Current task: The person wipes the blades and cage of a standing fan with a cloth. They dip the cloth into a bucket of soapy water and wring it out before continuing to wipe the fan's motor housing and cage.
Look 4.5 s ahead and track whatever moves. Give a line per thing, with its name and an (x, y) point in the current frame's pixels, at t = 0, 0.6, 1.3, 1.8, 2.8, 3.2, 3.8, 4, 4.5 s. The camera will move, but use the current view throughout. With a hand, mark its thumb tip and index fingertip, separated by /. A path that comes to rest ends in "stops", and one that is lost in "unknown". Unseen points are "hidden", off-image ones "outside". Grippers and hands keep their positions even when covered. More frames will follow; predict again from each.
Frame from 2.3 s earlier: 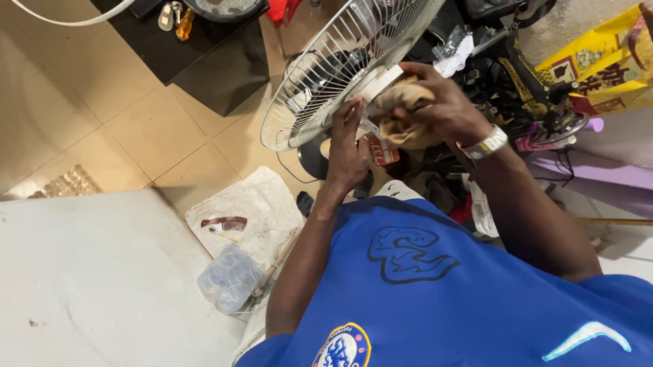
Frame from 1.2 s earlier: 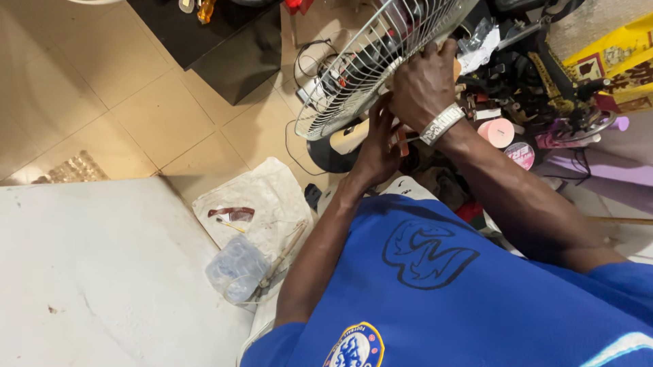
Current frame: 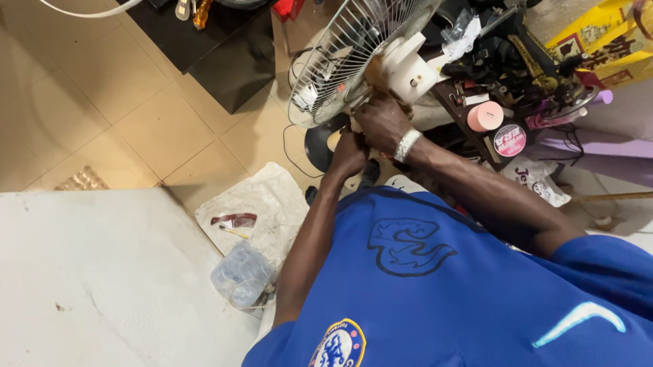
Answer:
tan cloth: (377, 82) (369, 107) (397, 67) (411, 48) (446, 11) outside (432, 19) (430, 19) (442, 8)
white standing fan with black blades: (380, 59) (380, 62) (390, 49) (406, 21) (414, 11) outside (394, 23) (393, 25) (386, 35)
left hand: (366, 145)/(365, 150) (370, 118)/(361, 103) (394, 91)/(384, 53) (414, 53)/(401, 44) (449, 15)/(439, 6) (427, 14)/(420, 22) (406, 66)/(396, 50) (405, 66)/(395, 51) (399, 71)/(386, 61)
right hand: (366, 123)/(365, 119) (382, 105)/(386, 100) (408, 62)/(405, 49) (433, 40)/(423, 29) (460, 6)/(446, 4) outside (437, 25)/outside (439, 14)/outside (413, 70)/(392, 51)

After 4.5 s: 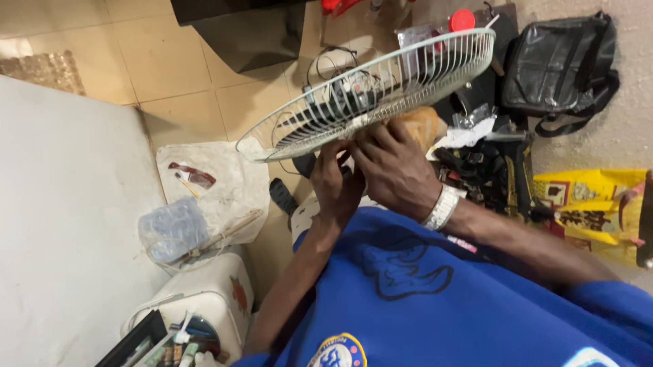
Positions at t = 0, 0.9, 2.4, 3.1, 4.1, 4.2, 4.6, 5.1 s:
tan cloth: (418, 126) (420, 122) (403, 137) (416, 138) (411, 137) (410, 131) (406, 129) (419, 148)
white standing fan with black blades: (362, 114) (365, 113) (382, 113) (383, 114) (391, 112) (388, 111) (389, 118) (384, 114)
left hand: (359, 154)/(348, 140) (358, 151)/(352, 139) (366, 158)/(365, 133) (367, 157)/(370, 131) (381, 146)/(386, 130) (376, 146)/(387, 131) (381, 153)/(375, 134) (373, 154)/(362, 135)
right hand: (363, 168)/(352, 139) (367, 158)/(360, 137) (419, 160)/(418, 121) (437, 159)/(435, 125) (428, 158)/(426, 129) (424, 148)/(424, 122) (419, 138)/(421, 121) (436, 152)/(423, 137)

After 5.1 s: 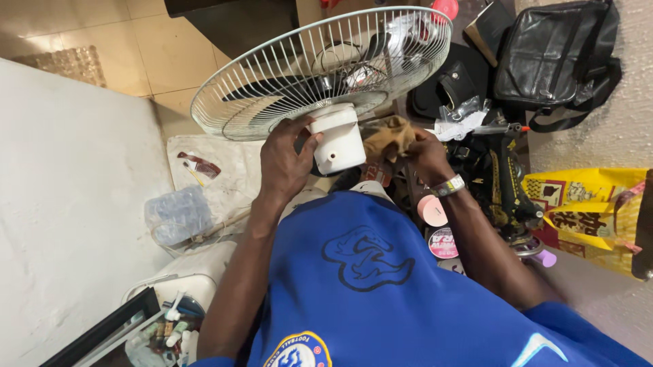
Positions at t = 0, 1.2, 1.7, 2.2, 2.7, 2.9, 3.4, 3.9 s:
tan cloth: (389, 139) (363, 132) (332, 189) (326, 167) (250, 183) (216, 181) (159, 155) (126, 82)
white standing fan with black blades: (329, 98) (330, 105) (327, 108) (323, 110) (331, 114) stops
left hand: (319, 137)/(310, 119) (323, 138)/(314, 120) (305, 138)/(305, 122) (283, 161)/(297, 136) (230, 152)/(254, 171) (180, 165)/(221, 167) (152, 153)/(160, 145) (109, 61)/(131, 67)
right hand: (405, 143)/(394, 127) (360, 145)/(355, 136) (364, 164)/(355, 160) (318, 187)/(330, 179) (265, 193)/(262, 172) (234, 170)/(228, 154) (164, 159)/(177, 141) (118, 103)/(148, 98)

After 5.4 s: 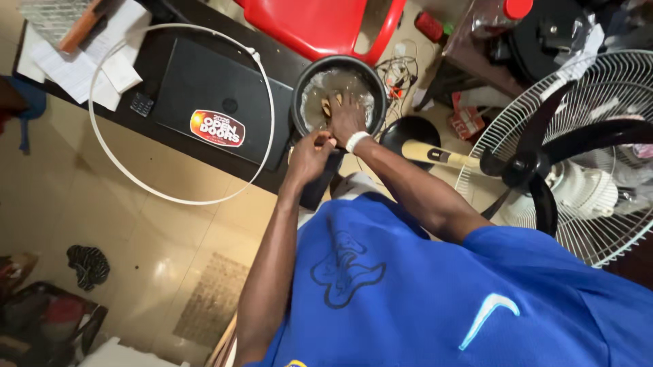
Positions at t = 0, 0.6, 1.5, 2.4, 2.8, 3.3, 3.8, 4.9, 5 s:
tan cloth: (333, 104) (343, 107) (356, 110) (351, 118) (348, 107) (348, 107) (352, 102) (350, 118) (350, 118)
left hand: (334, 146)/(328, 140) (325, 110)/(338, 115) (343, 105)/(351, 108) (364, 115)/(367, 114) (364, 125)/(359, 130) (364, 121)/(351, 120) (361, 121)/(345, 114) (357, 139)/(345, 127) (357, 138)/(343, 125)
right hand: (329, 127)/(334, 99) (350, 117)/(355, 110) (356, 102)/(364, 98) (352, 73)/(352, 91) (343, 80)/(350, 88) (346, 92)/(346, 95) (361, 66)/(350, 84) (353, 127)/(353, 115) (354, 131)/(356, 118)

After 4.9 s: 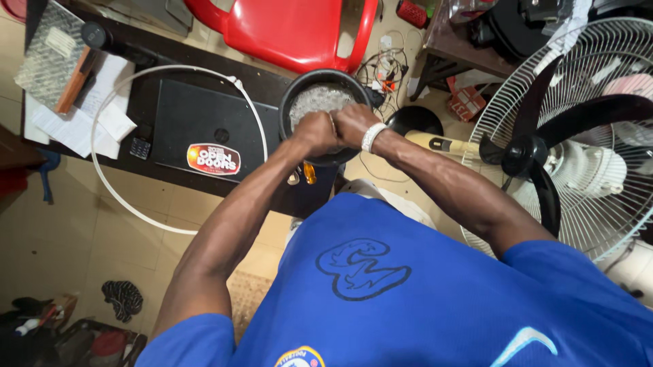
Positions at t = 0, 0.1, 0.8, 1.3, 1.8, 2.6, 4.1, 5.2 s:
tan cloth: (334, 124) (334, 125) (335, 123) (342, 124) (335, 125) (338, 121) (402, 245) (575, 300)
left hand: (343, 146)/(330, 135) (344, 145)/(328, 133) (332, 133)/(327, 114) (348, 136)/(325, 105) (343, 144)/(340, 125) (348, 135)/(339, 130) (397, 251)/(410, 230) (577, 299)/(575, 284)
right hand: (339, 132)/(337, 121) (340, 137)/(340, 123) (341, 139)/(345, 135) (348, 113)/(342, 129) (331, 95)/(328, 89) (338, 85)/(343, 102) (398, 264)/(412, 239) (595, 307)/(606, 297)

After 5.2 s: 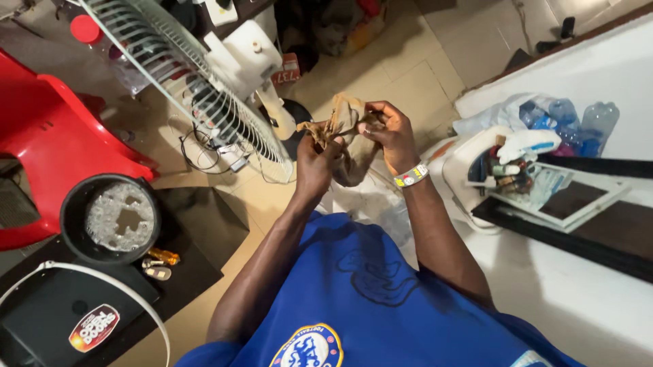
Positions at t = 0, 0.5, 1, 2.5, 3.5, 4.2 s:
tan cloth: (347, 139) (352, 69) (330, 22) (248, 65) (263, 30) outside
white standing fan with black blades: (209, 76) (209, 76) (209, 76) (221, 84) (215, 62) (207, 18)
left hand: (340, 138)/(335, 128) (334, 53)/(337, 68) (306, 50)/(312, 63) (270, 57)/(256, 57) (273, 43)/(262, 46) (261, 18)/(248, 25)
right hand: (361, 127)/(363, 110) (361, 69)/(360, 52) outside (265, 59)/(238, 53) (276, 25)/(259, 19) outside

